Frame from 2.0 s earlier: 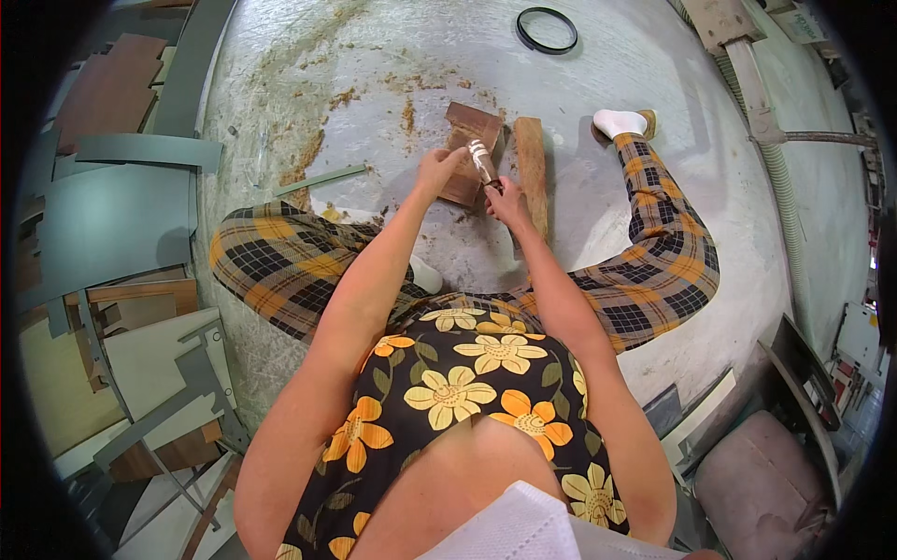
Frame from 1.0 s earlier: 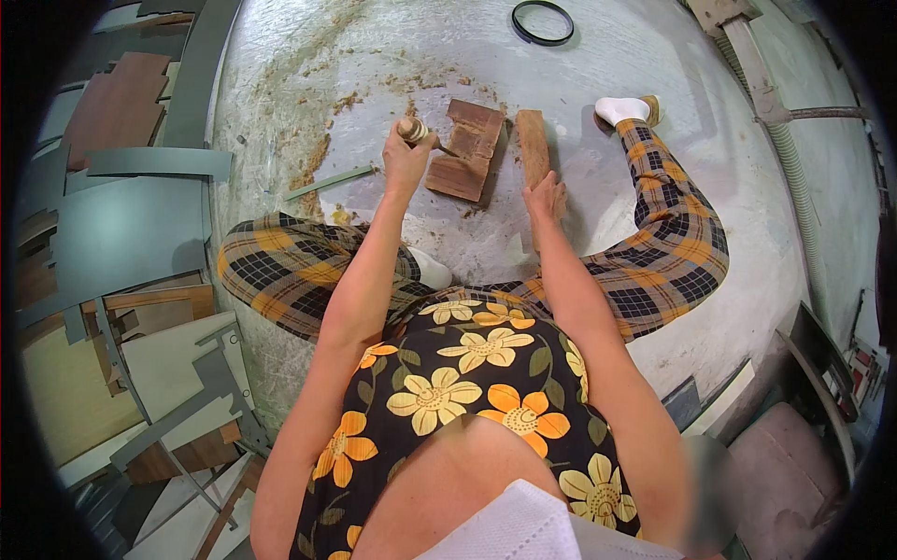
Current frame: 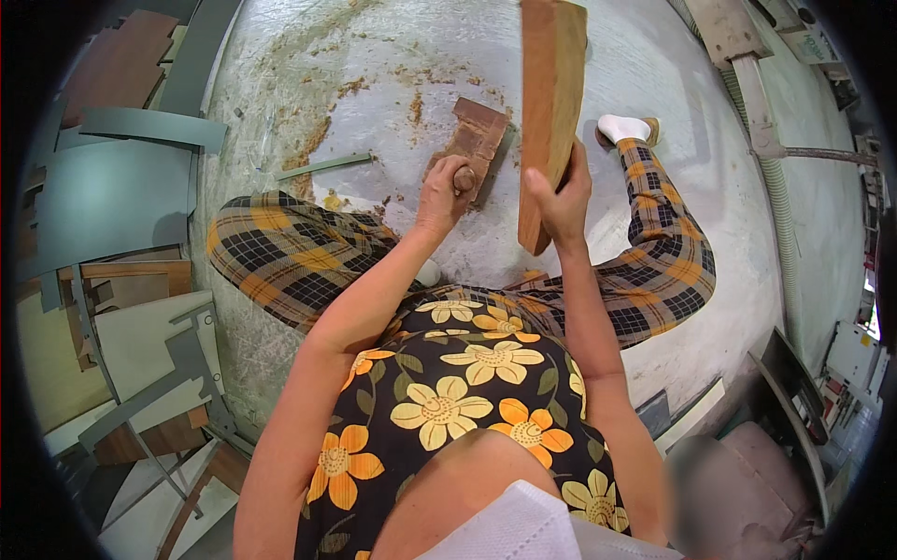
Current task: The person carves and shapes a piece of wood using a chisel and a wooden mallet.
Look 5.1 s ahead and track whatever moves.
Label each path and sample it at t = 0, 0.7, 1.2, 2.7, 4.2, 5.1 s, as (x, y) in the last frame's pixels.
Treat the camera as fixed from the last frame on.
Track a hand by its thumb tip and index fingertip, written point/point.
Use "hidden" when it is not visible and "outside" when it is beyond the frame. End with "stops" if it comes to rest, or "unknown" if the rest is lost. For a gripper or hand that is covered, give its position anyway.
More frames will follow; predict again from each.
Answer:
wooden-handled chisel: (464, 176) (456, 179) (452, 189) (449, 168) (475, 108) (474, 106)
long wooden beam mallet: (548, 123) (433, 208) (427, 220) (502, 171) (525, 120) (507, 101)
left hand: (469, 184)/(465, 164) (467, 186)/(460, 163) (463, 197)/(461, 166) (458, 174)/(460, 156) (492, 110)/(482, 89) (490, 101)/(482, 84)
right hand: (529, 170)/(554, 131) (480, 257)/(473, 192) (473, 268)/(464, 205) (499, 224)/(521, 170) (525, 147)/(553, 98) (504, 123)/(530, 72)

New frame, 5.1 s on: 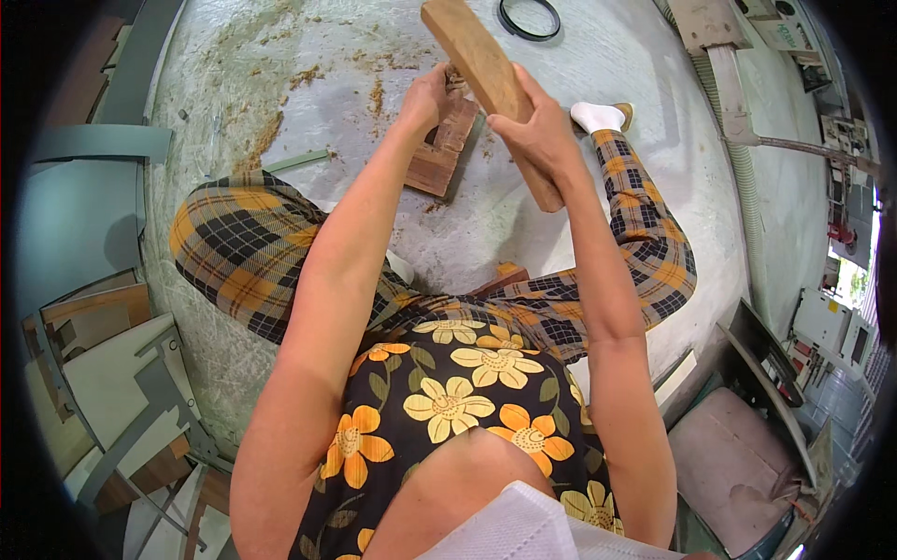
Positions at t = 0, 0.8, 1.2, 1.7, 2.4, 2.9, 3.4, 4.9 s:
long wooden beam mallet: (498, 98) (504, 96) (512, 94) (511, 92) (492, 112) (499, 116) (514, 121) (486, 136)
left hand: (465, 91)/(456, 72) (469, 91)/(457, 75) (465, 91)/(454, 74) (460, 85)/(450, 69) (460, 86)/(449, 66) (461, 91)/(457, 72) (458, 94)/(457, 76) (448, 100)/(446, 76)
right hand: (491, 121)/(518, 64) (495, 122)/(530, 73) (499, 119)/(534, 75) (498, 115)/(535, 65) (487, 133)/(515, 86) (491, 137)/(519, 96) (503, 146)/(533, 97) (484, 157)/(514, 104)

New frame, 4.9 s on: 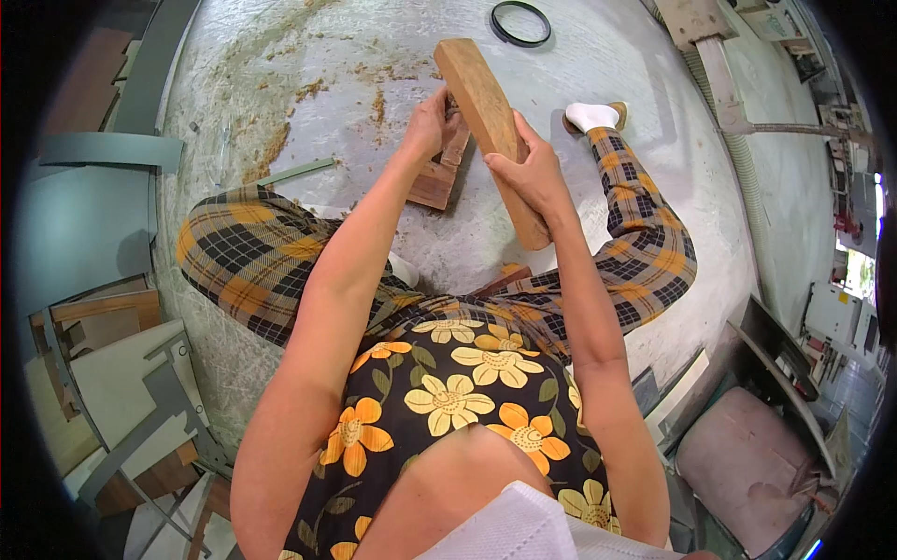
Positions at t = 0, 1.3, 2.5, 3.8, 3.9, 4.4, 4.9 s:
wooden-handled chisel: (447, 112) (457, 110) (454, 106) (463, 106) stops
long wooden beam mallet: (495, 136) (497, 135) (493, 122) (509, 115) (510, 109) (505, 123) (501, 129)
left hand: (460, 105)/(459, 83) (475, 107)/(472, 86) (473, 105)/(468, 88) (475, 103)/(466, 89) (475, 105)/(466, 90) stops
right hand: (493, 154)/(520, 107) (496, 158)/(528, 116) (492, 135)/(526, 91) (494, 139)/(524, 94) (498, 136)/(532, 92) (494, 148)/(524, 104) (489, 152)/(524, 107)

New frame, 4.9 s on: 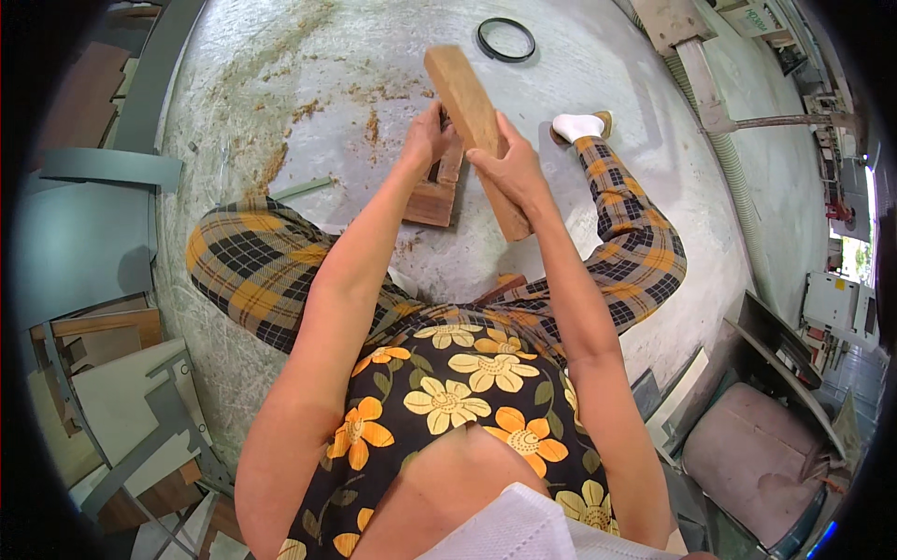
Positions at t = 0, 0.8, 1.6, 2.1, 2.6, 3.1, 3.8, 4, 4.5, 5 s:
long wooden beam mallet: (479, 136) (513, 145) (509, 138) (496, 120) (497, 104) (496, 102) (486, 127) (486, 142) (530, 152) (511, 161)
right hand: (470, 158)/(498, 114) (497, 169)/(525, 131) (500, 164)/(530, 124) (488, 145)/(517, 96) (482, 128)/(511, 81) (478, 128)/(511, 87) (478, 150)/(509, 112) (480, 165)/(508, 124) (515, 175)/(541, 143) (501, 180)/(521, 149)

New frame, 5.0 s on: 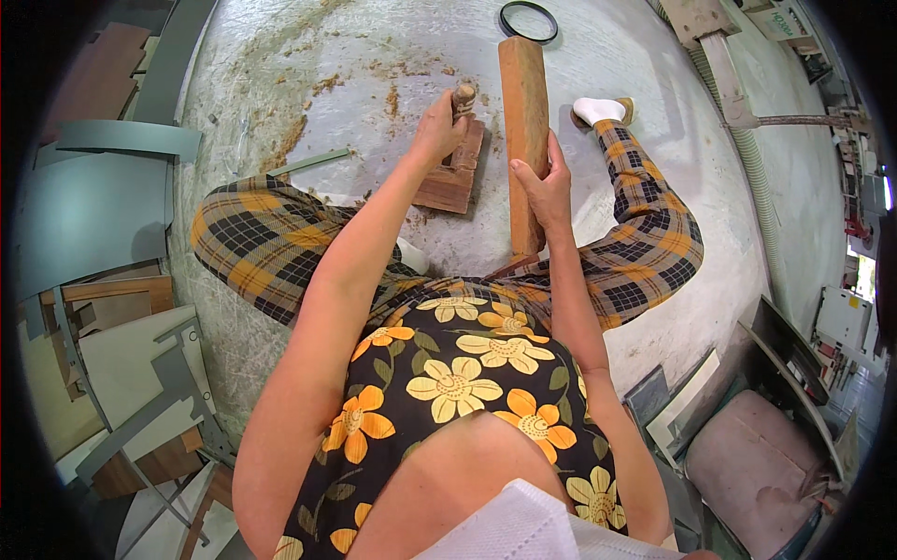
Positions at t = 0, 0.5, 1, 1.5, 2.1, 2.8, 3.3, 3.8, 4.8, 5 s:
long wooden beam mallet: (527, 141) (527, 138) (526, 136) (523, 136) (524, 136) (549, 97) (546, 78) (529, 81) (517, 113) (530, 111)
left hand: (467, 116)/(459, 94) (467, 118)/(463, 98) (465, 120)/(461, 101) (470, 119)/(462, 100) (467, 120)/(462, 102) (478, 117)/(471, 100) (481, 115)/(476, 95) (485, 107)/(476, 93) (475, 107)/(469, 91) (470, 107)/(464, 91)
right hand: (515, 161)/(538, 129) (512, 161)/(541, 128) (511, 159)/(541, 126) (510, 160)/(537, 126) (510, 160)/(535, 125) (528, 126)/(558, 82) (521, 108)/(552, 63) (516, 105)/(543, 60) (505, 137)/(532, 100) (515, 135)/(543, 98)

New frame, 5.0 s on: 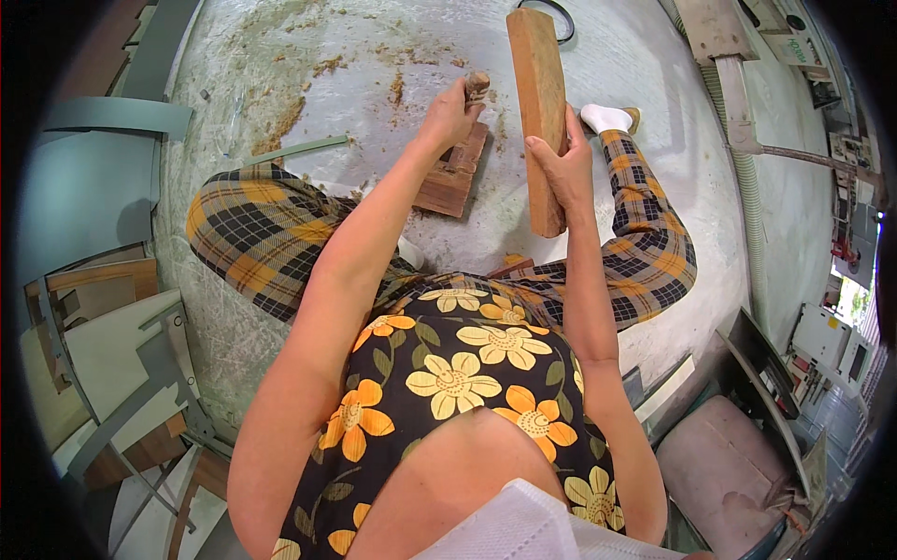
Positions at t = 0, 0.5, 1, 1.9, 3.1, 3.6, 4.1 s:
wooden-handled chisel: (471, 98) (466, 106) (472, 108) (466, 116) (438, 83) (429, 73) (418, 74)
long wooden beam mallet: (542, 118) (523, 120) (556, 101) (503, 126) (498, 251) (493, 211) (501, 199)
reddish-brown notched wood block: (451, 169) (451, 169) (451, 169) (451, 169) (451, 169) (451, 129) (454, 112)
left hand: (478, 105)/(473, 88) (470, 112)/(469, 94) (480, 116)/(474, 97) (477, 114)/(470, 99) (448, 87)/(431, 74) (444, 79)/(426, 67) (434, 77)/(415, 64)
right hand: (526, 141)/(555, 105) (511, 145)/(541, 106) (533, 129)/(565, 86) (502, 136)/(522, 97) (497, 265)/(482, 230) (493, 227)/(482, 201) (501, 218)/(505, 178)

